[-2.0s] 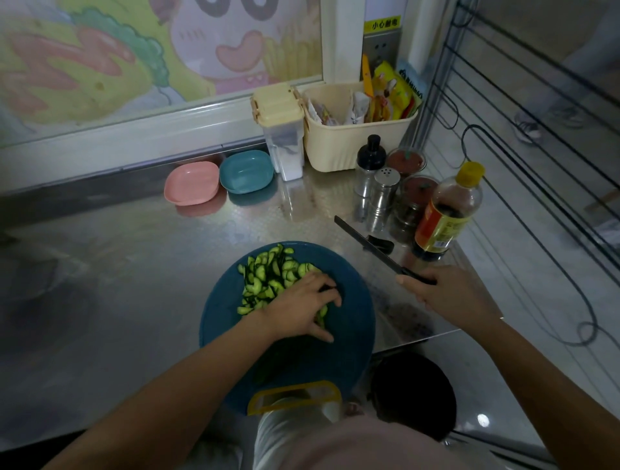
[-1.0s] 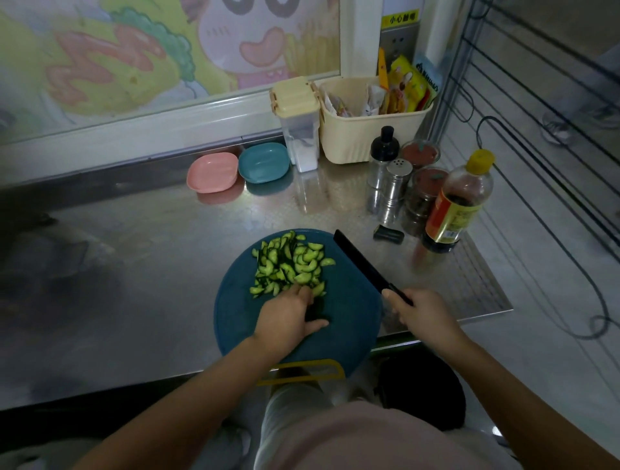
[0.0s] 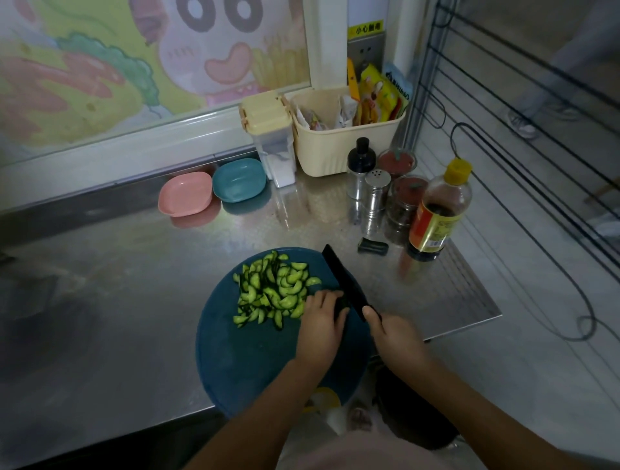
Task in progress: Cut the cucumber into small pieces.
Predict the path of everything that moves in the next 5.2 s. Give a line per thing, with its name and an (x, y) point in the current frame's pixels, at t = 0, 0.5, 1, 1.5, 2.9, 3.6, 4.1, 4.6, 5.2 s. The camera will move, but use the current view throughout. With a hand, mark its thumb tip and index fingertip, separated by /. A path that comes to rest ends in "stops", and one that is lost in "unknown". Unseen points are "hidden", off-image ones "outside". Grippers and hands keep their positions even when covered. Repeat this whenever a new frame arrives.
right hand: (364, 305)/(373, 344) (362, 312)/(376, 348) (366, 311)/(373, 346) (361, 308)/(370, 348) (355, 310)/(359, 337) (357, 314)/(367, 350) (348, 309)/(355, 334) (356, 314)/(369, 352) (349, 313)/(355, 338)

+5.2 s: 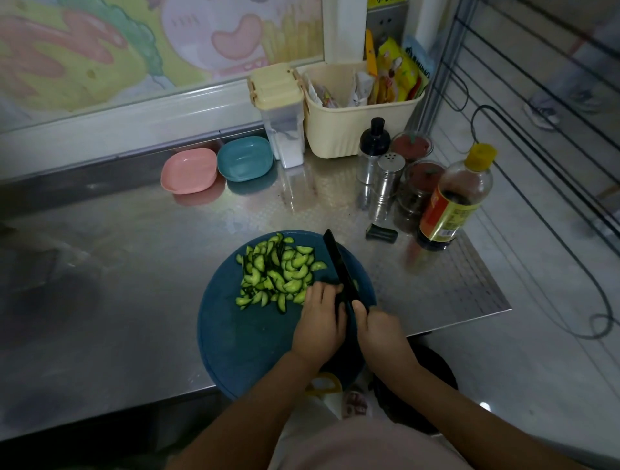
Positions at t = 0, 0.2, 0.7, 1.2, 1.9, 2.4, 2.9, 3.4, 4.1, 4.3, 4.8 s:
black kitchen knife: (348, 281) (349, 281) (351, 285) (346, 285) (385, 262) (371, 264) (361, 281) (350, 280) (389, 258) (380, 265) (365, 280)
dark green cucumber half: (335, 307) (334, 306) (335, 308) (334, 308) (331, 320) (331, 320) (331, 320) (331, 320) (331, 320) (331, 320) (335, 310)
left hand: (340, 300)/(340, 291) (339, 301)/(338, 296) (340, 300)/(339, 293) (339, 299)/(338, 293) (365, 306)/(373, 275) (317, 254)/(323, 244) (338, 300)/(372, 259) (296, 277)/(292, 246) (367, 277)/(370, 266) (336, 273)/(340, 272) (343, 304)/(339, 284)
right hand: (355, 301)/(360, 326) (359, 299)/(364, 327) (359, 305)/(367, 338) (367, 290)/(352, 321) (397, 273)/(395, 311) (384, 277)/(384, 311) (358, 292)/(369, 276) (373, 302)/(388, 309) (401, 279)/(411, 306) (394, 285)/(401, 313) (379, 297)/(381, 318)

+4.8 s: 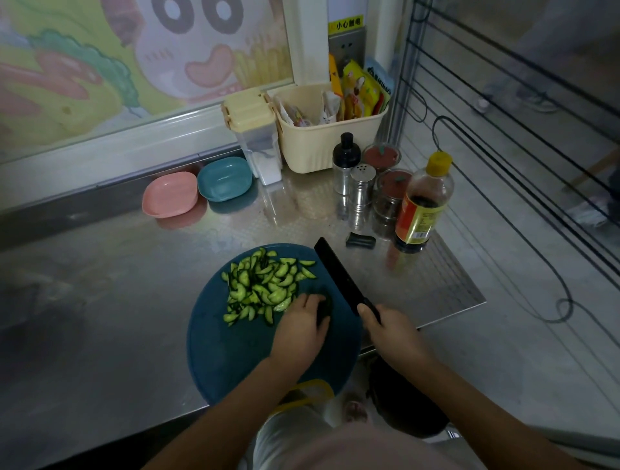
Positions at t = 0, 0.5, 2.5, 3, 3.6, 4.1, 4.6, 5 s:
right hand: (361, 302)/(365, 322) (353, 305)/(360, 325) (371, 311)/(353, 328) (347, 307)/(350, 329) (352, 305)/(354, 313) (341, 313)/(355, 336) (343, 331)/(355, 348) (348, 301)/(354, 319)

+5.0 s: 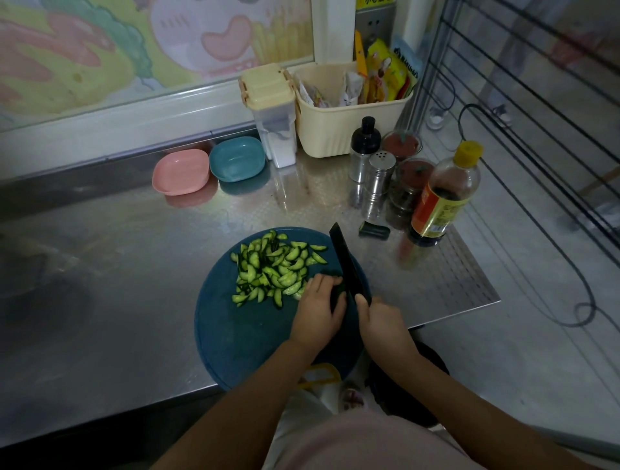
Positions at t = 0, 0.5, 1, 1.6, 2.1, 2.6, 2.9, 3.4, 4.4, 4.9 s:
black kitchen knife: (352, 275) (352, 279) (350, 275) (354, 279) (351, 279) (352, 281) (349, 282) (346, 279) (342, 286) (341, 282)
dark green cucumber half: (332, 298) (332, 299) (332, 299) (333, 300) (332, 300) (332, 300) (332, 300) (333, 299) (324, 308) (325, 302)
left hand: (342, 289)/(340, 282) (342, 290)/(339, 283) (340, 289)/(341, 282) (338, 291)/(339, 287) (340, 289)/(338, 289) (338, 291)/(335, 293) (339, 291)/(337, 293) (335, 296)/(336, 292) (311, 279)/(310, 266) (331, 301)/(330, 288)
right hand: (360, 291)/(365, 309) (360, 309)/(366, 316) (364, 297)/(358, 325) (362, 299)/(364, 318) (360, 299)/(362, 313) (358, 302)/(364, 329) (360, 301)/(356, 332) (353, 298)/(359, 316) (349, 302)/(357, 323) (349, 299)/(357, 316)

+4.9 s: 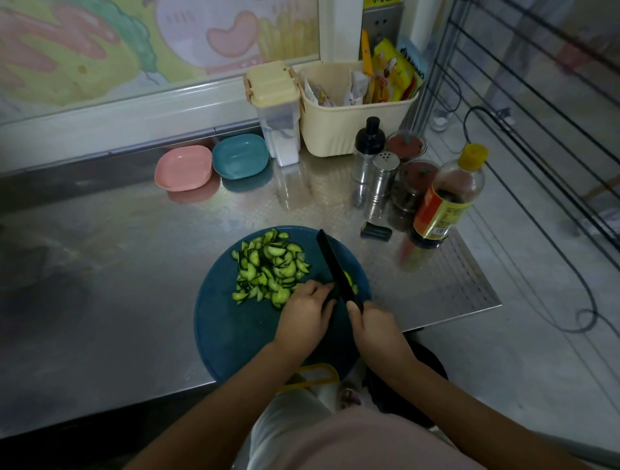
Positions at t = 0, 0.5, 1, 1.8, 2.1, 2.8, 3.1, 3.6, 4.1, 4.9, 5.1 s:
right hand: (350, 299)/(358, 316) (353, 307)/(362, 328) (353, 311)/(364, 335) (350, 305)/(358, 320) (352, 298)/(359, 317) (353, 302)/(359, 326) (348, 303)/(355, 319) (351, 309)/(360, 333) (352, 310)/(359, 329) (346, 311)/(357, 332) (352, 307)/(361, 326)

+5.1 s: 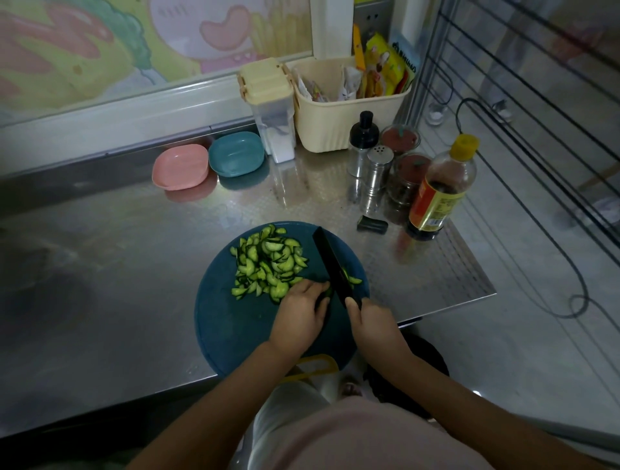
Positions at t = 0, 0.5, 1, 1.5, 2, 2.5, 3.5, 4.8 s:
right hand: (348, 298)/(357, 317) (347, 305)/(359, 328) (344, 305)/(352, 328) (344, 306)/(355, 329) (344, 302)/(349, 325) (347, 302)/(355, 324) (346, 307)/(356, 330) (344, 311)/(351, 331)

